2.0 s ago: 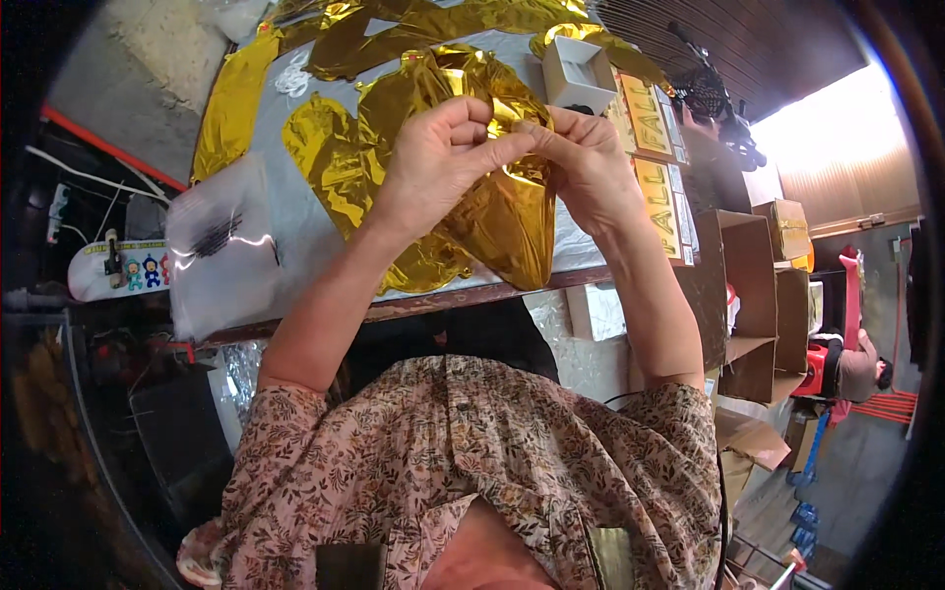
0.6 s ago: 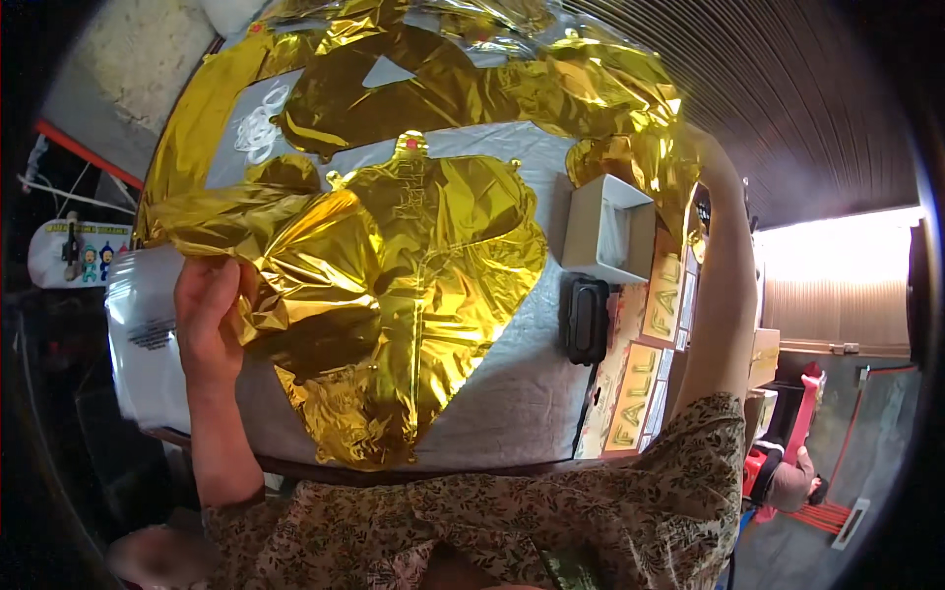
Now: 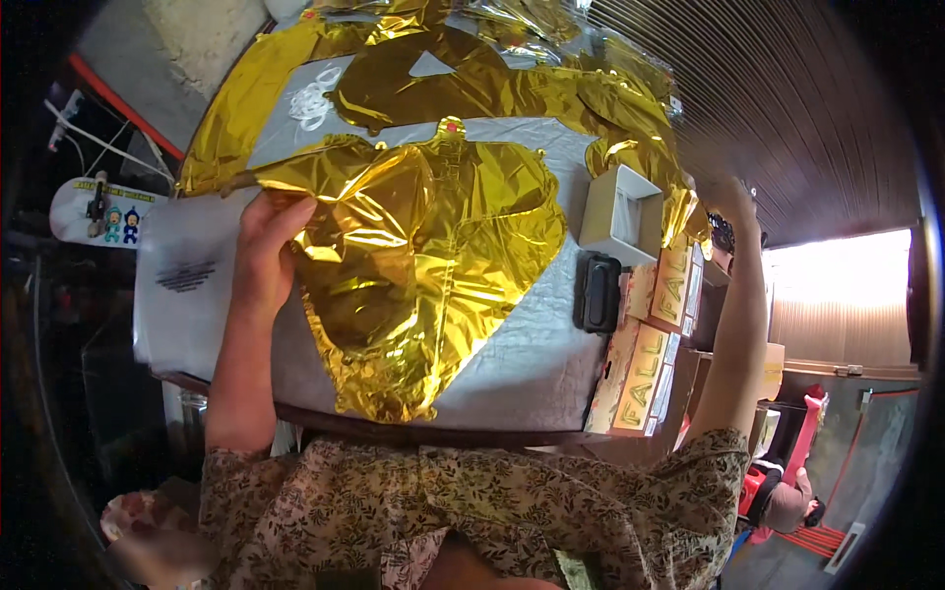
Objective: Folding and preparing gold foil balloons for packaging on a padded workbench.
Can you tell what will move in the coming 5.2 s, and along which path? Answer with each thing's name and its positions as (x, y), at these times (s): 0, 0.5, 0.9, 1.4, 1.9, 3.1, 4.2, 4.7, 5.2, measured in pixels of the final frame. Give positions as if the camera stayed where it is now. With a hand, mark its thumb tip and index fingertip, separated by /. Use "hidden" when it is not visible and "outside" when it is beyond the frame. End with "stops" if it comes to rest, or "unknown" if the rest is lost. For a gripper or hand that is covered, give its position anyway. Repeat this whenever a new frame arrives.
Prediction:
gold foil balloon with protruding valve tab: (347, 214) (370, 284) (475, 301) (443, 274) (438, 280) (428, 286) (424, 286) stops
left hand: (301, 207)/(311, 183) (353, 280)/(379, 219) (437, 363)/(479, 309) (385, 126)/(416, 131) (390, 52)/(434, 49) (373, 227)/(369, 209) (377, 260)/(378, 222) (372, 252)/(373, 218) (367, 253)/(370, 226)
right hand: (710, 200)/(711, 173) (590, 284)/(624, 189) (541, 324)/(545, 245) (508, 278)/(503, 264) (499, 341)/(492, 327) (455, 355)/(453, 357) (442, 299)/(471, 262) (439, 302)/(451, 262) (430, 307)/(444, 268)

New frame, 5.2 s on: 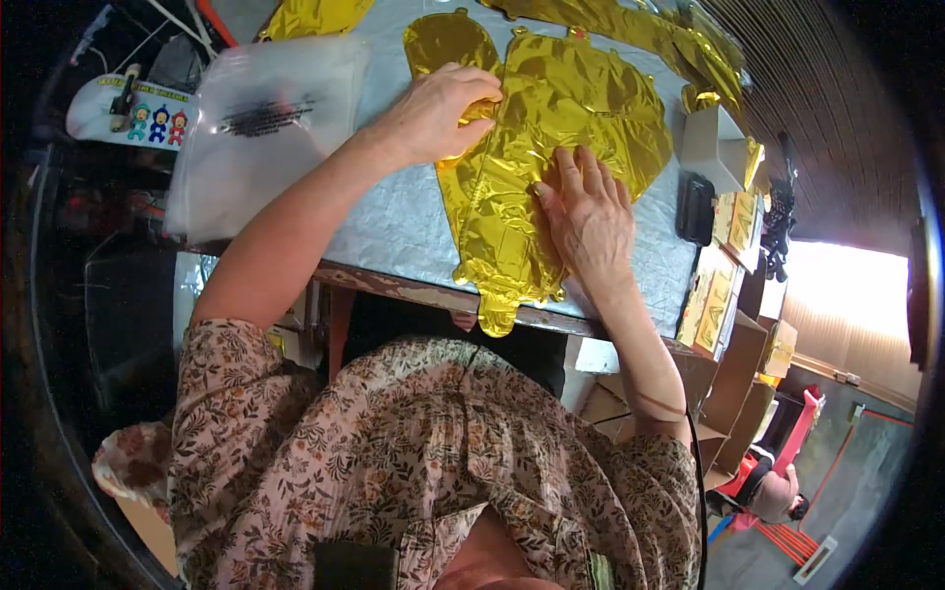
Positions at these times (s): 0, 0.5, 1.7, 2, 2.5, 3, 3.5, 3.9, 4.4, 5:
two-lobed gold foil balloon: (461, 165) (461, 165) (461, 165) (461, 165) (461, 165) (461, 165) (461, 165) (478, 138) (599, 102) (543, 127)
left hand: (488, 122)/(494, 97) (491, 123)/(504, 100) (489, 116)/(497, 93) (489, 117)/(498, 91) (491, 121)/(503, 101) (481, 100)/(483, 81) (459, 123)/(411, 107) (453, 91)/(413, 63) (552, 131)/(558, 88) (511, 85)/(514, 72)
right hand: (546, 187)/(568, 150) (535, 187)/(564, 150) (544, 185)/(568, 152) (542, 185)/(567, 152) (542, 187)/(566, 145) (529, 188)/(543, 146) (531, 180)/(543, 141) (527, 175)/(541, 138) (530, 180)/(544, 142) (531, 180)/(546, 147)

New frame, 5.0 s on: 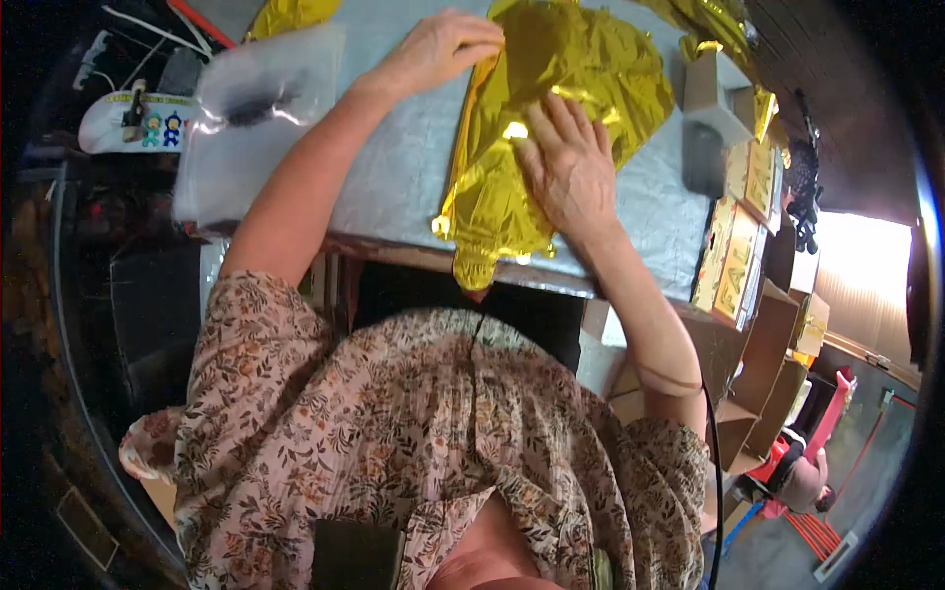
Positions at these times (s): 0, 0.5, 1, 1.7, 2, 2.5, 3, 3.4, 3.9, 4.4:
two-lobed gold foil balloon: (509, 81) (480, 111) (472, 145) (464, 143) (456, 129) (457, 117) (490, 91) (535, 76) (564, 78) (550, 82)
left hand: (493, 52)/(496, 39) (504, 64)/(501, 42) (514, 83)/(504, 42) (513, 85)/(501, 40) (516, 87)/(503, 40) (516, 88)/(502, 41) (509, 85)/(504, 36) (497, 55)/(504, 25) (551, 76)/(552, 38) (553, 83)/(546, 36)
right hand: (520, 142)/(534, 108) (510, 154)/(518, 112) (494, 190)/(502, 145) (473, 247)/(457, 206) (477, 227)/(460, 174) (470, 240)/(443, 189) (473, 228)/(454, 174) (466, 230)/(449, 177) (462, 232)/(444, 174) (588, 102)/(591, 76)

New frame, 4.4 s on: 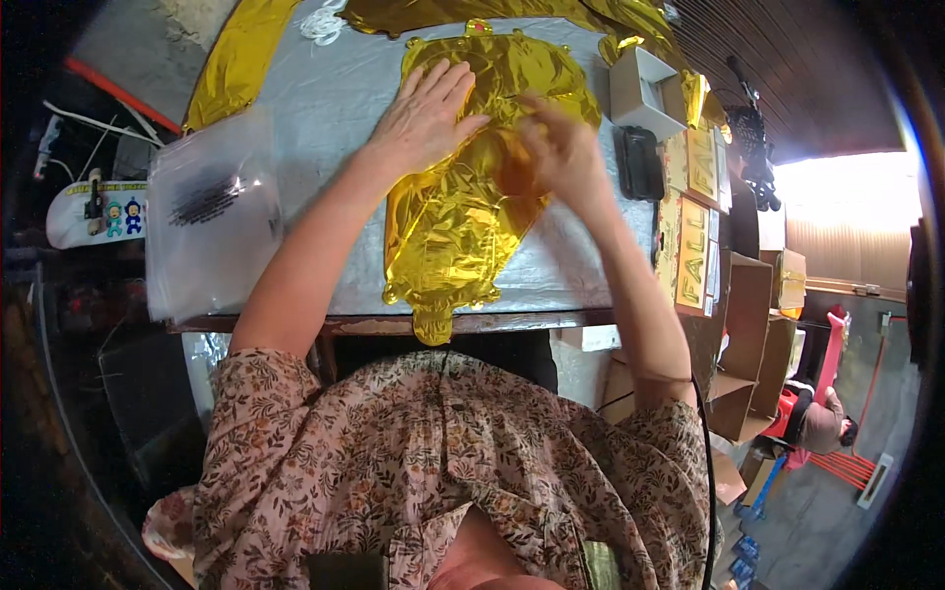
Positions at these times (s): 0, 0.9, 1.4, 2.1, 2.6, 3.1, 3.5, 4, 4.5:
two-lobed gold foil balloon: (465, 133) (485, 135) (499, 126) (487, 134) (479, 133) (476, 137) (472, 137) (473, 139) (465, 132)
right hand: (514, 134)/(514, 105) (558, 57)/(568, 61) (553, 19)/(545, 19) (546, 103)/(533, 103) (530, 82)/(516, 55) (545, 84)/(523, 53) (533, 111)/(509, 81) (526, 113)/(506, 82) (520, 110)/(503, 80)

